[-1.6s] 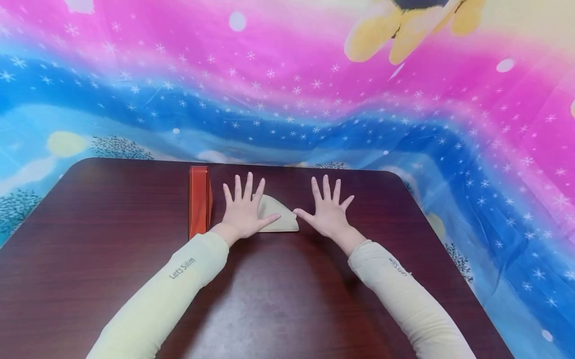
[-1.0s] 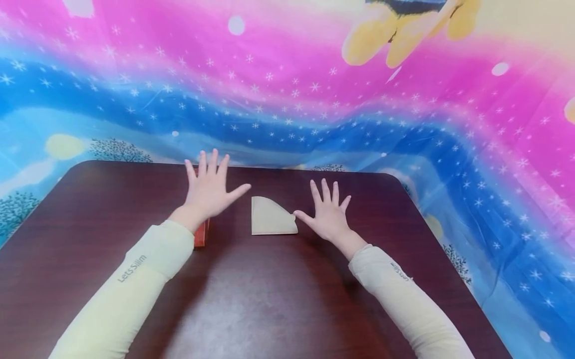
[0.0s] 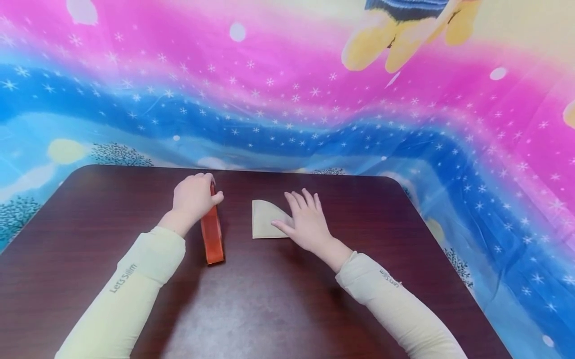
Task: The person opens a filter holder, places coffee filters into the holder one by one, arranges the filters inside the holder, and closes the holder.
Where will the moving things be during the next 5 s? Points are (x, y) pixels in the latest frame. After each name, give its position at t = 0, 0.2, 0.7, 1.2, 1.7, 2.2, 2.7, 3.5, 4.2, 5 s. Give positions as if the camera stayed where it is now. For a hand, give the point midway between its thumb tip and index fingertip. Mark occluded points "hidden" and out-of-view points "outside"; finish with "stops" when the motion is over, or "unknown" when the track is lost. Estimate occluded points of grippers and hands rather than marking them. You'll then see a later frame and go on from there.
orange filter holder with hinged lid: (212, 227) (219, 231) (229, 240) (232, 241) (232, 234) (230, 232) (232, 239) (216, 239) (211, 236) (214, 233)
left hand: (216, 193) (219, 194) (226, 204) (232, 204) (231, 214) (224, 229) (224, 230) (211, 231) (205, 231) (204, 231)
right hand: (282, 208) (271, 214) (263, 226) (244, 236) (244, 237) (238, 237) (227, 219) (262, 222) (275, 223) (284, 225)

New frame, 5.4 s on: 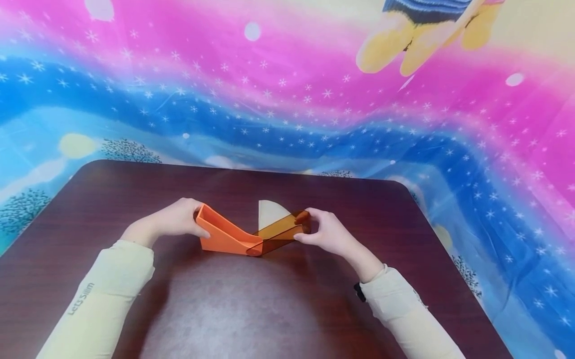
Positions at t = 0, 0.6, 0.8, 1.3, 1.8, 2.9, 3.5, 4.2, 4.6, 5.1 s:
beige paper coffee filter: (274, 216) (274, 216) (274, 216) (275, 216) (289, 216) (311, 175) (287, 168) (255, 192) (248, 202) (247, 208)
right hand: (298, 230) (307, 226) (305, 215) (296, 222) (307, 215) (329, 171) (307, 166) (273, 190) (266, 199) (265, 205)

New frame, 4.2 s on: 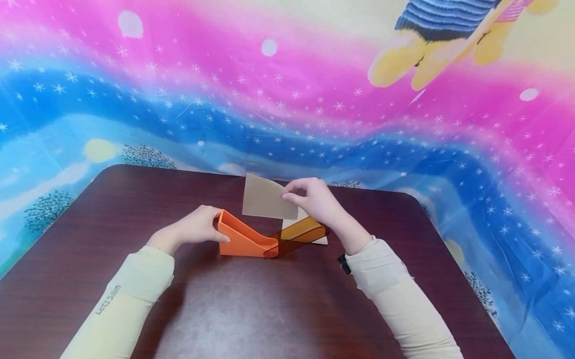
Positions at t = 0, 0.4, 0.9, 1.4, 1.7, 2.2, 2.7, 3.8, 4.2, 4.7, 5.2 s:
beige paper coffee filter: (267, 198) (260, 208) (259, 214) (255, 220) (253, 225) (249, 227) stops
right hand: (284, 198) (276, 206) (275, 212) (270, 220) (267, 224) (263, 228) (260, 231) (257, 230) (279, 199) (327, 198) (321, 222)

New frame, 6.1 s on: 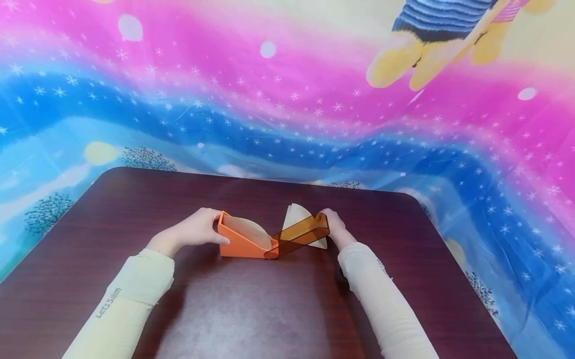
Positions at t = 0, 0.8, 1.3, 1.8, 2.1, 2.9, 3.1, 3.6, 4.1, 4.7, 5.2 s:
beige paper coffee filter: hidden hidden (307, 220) (318, 209) (323, 206) (316, 185) (314, 183) (308, 181) (296, 183) (277, 199) (267, 209)
left hand: (233, 236) (234, 232) (234, 225) stops

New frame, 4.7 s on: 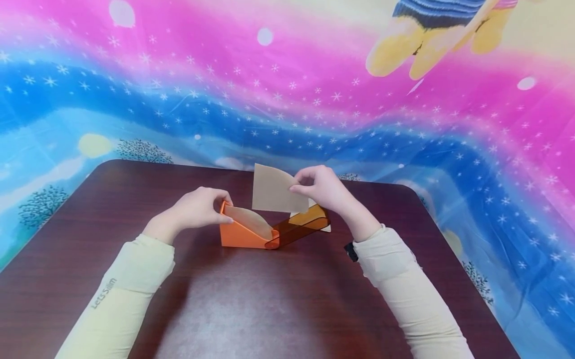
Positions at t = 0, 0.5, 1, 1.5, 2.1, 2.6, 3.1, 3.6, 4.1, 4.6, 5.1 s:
beige paper coffee filter: (276, 190) (266, 201) (262, 206) (259, 212) (253, 216) (250, 220) stops
right hand: (292, 190) (282, 199) (277, 204) (273, 211) (267, 217) (264, 221) (259, 227) (261, 222) (302, 174) (328, 207) (325, 213)

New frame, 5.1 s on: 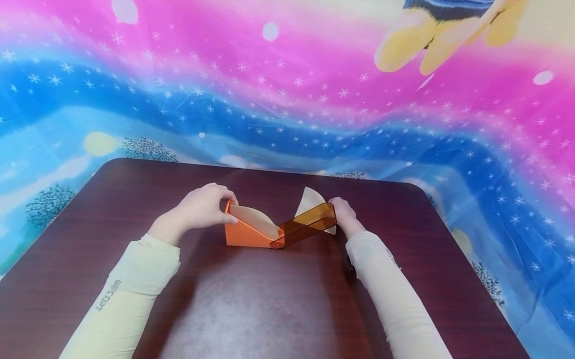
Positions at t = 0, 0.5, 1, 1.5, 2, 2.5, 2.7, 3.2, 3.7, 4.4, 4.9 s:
beige paper coffee filter: (314, 208) (321, 197) (331, 192) (337, 183) (339, 172) (340, 169) (336, 169) (330, 167) (310, 172) (286, 185) (274, 198)
right hand: (331, 212) (338, 198) (348, 191) (353, 179) (358, 171) (360, 168) (358, 167) (353, 165) (331, 171) (305, 183) (290, 197)

